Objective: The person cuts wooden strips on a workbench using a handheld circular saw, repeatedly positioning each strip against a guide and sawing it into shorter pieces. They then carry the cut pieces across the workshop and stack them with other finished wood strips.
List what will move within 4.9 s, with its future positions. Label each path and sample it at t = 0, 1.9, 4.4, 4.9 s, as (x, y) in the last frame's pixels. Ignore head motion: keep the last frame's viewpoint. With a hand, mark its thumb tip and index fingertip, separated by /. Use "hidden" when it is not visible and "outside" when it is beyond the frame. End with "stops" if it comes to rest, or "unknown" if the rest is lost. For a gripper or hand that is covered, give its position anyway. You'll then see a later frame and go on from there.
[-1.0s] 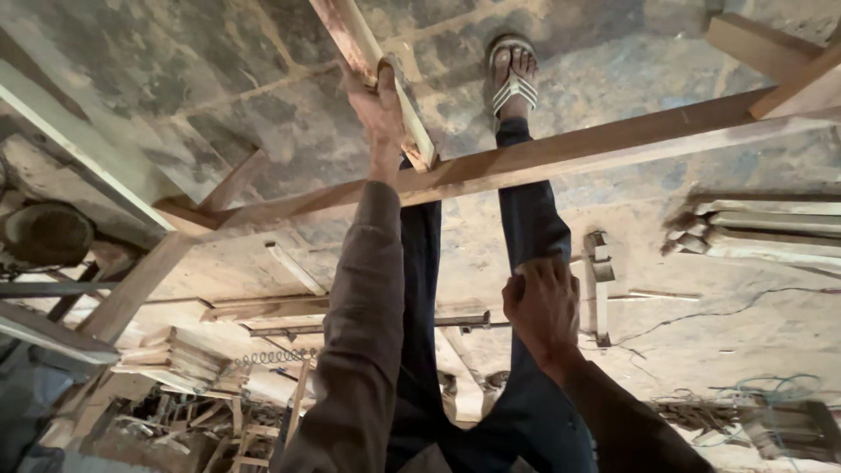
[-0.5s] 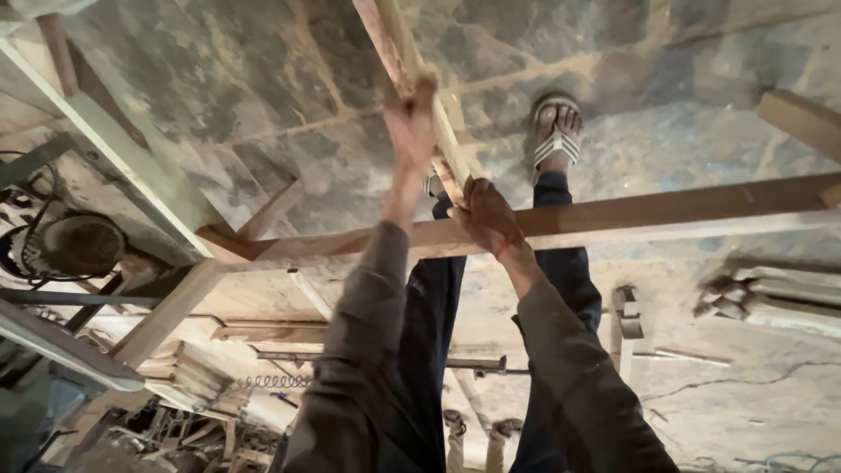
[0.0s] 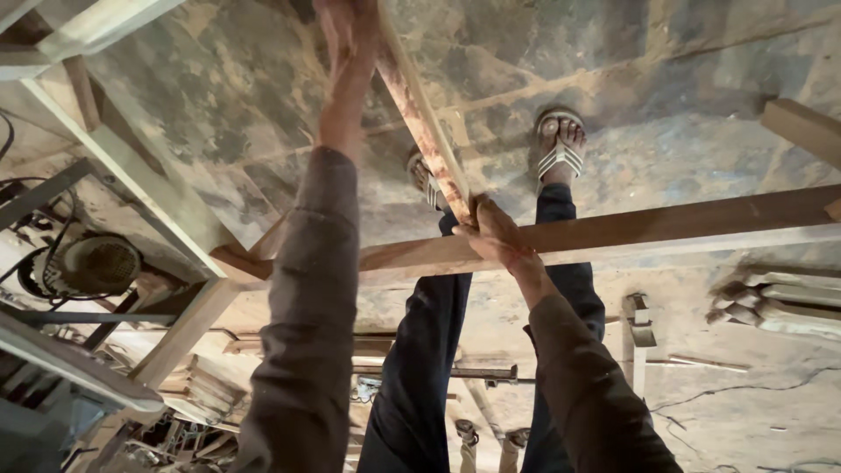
pale wooden strip with reddish streaks: (410, 97) (407, 108) (403, 102) (405, 115)
left hand: outside (325, 7)/(319, 7) unknown
right hand: (452, 225)/(470, 203) (450, 159)/(437, 190) (448, 207)/(468, 211) (444, 213)/(465, 206)

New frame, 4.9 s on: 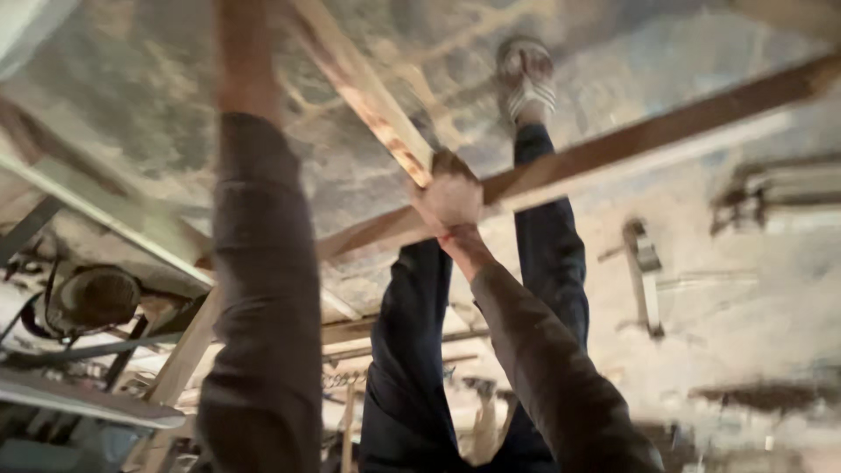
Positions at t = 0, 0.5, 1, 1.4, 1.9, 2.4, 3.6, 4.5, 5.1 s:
pale wooden strip with reddish streaks: (353, 80) (328, 87) (341, 100) (308, 57) (276, 48) (289, 54) (453, 263) outside hidden
right hand: (416, 175)/(437, 164) (388, 283)/(389, 254) (413, 134)/(424, 108) (376, 149)/(423, 121) (456, 302)/(461, 283) (511, 316)/(514, 306) (584, 301)/(571, 296) outside unknown

